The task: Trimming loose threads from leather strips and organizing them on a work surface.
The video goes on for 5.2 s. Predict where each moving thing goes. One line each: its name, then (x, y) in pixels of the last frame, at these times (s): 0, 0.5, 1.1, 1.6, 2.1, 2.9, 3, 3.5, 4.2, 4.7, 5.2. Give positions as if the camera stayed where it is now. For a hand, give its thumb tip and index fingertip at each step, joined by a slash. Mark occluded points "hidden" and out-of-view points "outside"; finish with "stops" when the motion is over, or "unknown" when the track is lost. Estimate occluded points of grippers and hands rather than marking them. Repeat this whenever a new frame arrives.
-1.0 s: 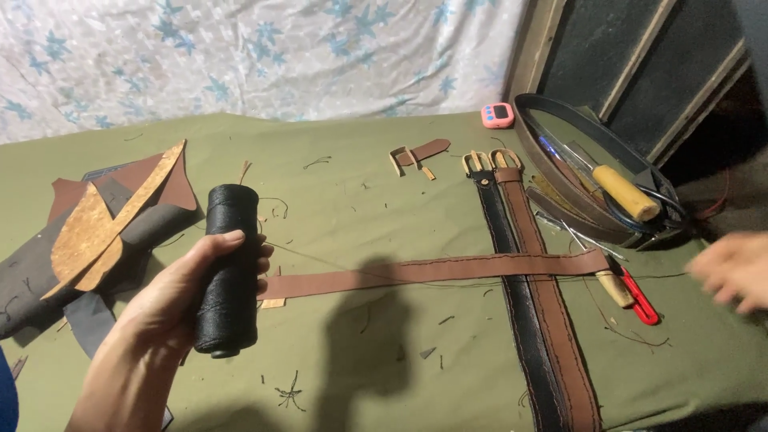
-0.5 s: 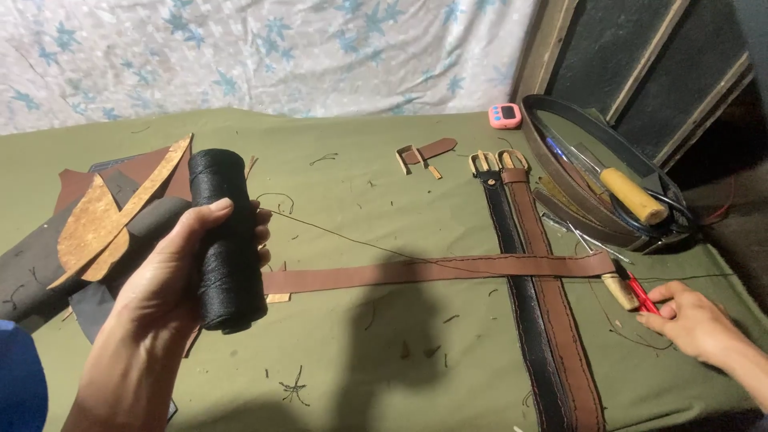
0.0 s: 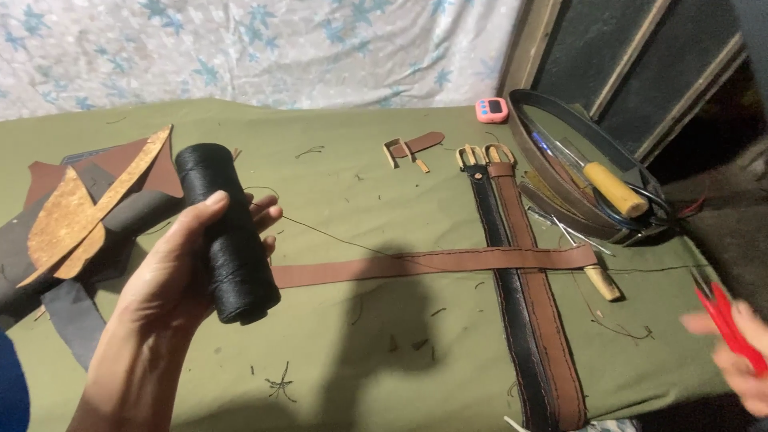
black thread spool: (228, 234) (197, 251) (212, 260) (203, 260) (217, 259) (205, 258) (210, 259) (200, 254) (211, 261) (228, 270) (56, 340)
red thread snips: (727, 322) (297, 245) (292, 242) (302, 248) (294, 248) (295, 247) (295, 247) (297, 250) (332, 217) (346, 236) (377, 254)
length of black thread: (420, 263) (628, 273) (614, 267) (620, 265) (619, 272) (615, 267) (617, 267) (616, 266) (615, 267) (615, 267) (384, 300)
left hand: (224, 197)/(256, 201) (192, 209)/(243, 205) (218, 224)/(265, 216) (212, 224)/(269, 221) (217, 225)/(259, 217) (217, 227)/(256, 234) (220, 229)/(258, 231) (209, 225)/(249, 215) (220, 232)/(261, 228) (237, 235)/(264, 242) (60, 312)/(53, 309)
right hand: (724, 302)/(682, 327) (292, 235)/(286, 270) (287, 230)/(295, 250) (296, 237)/(295, 262) (287, 235)/(299, 258) (291, 240)/(300, 261) (290, 236)/(299, 259) (290, 241)/(295, 266) (328, 205)/(331, 226) (357, 262)/(350, 261) (403, 282)/(394, 282)

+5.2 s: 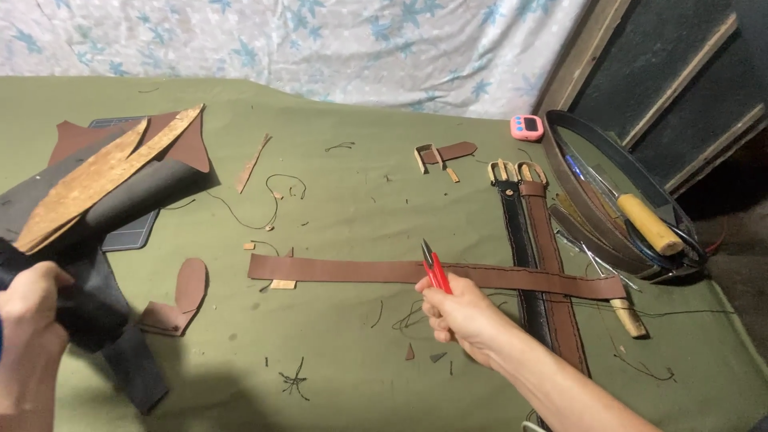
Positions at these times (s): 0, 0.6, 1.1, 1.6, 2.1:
black thread spool: (66, 306) (58, 326) (60, 308) (70, 315) (70, 315)
red thread snips: (437, 271) (438, 272) (452, 247) (506, 162) (514, 161)
length of black thread: (414, 312) (413, 311) (430, 303) (479, 250) (523, 244)
left hand: (70, 277)/(64, 273) (48, 286)/(48, 292) (55, 273)/(67, 276) (256, 237)/(243, 198) (448, 211)/(454, 214)
right hand: (428, 295)/(419, 292) (428, 296)/(419, 292) (438, 269)/(427, 266) (483, 183)/(479, 180) (499, 196)/(488, 194)

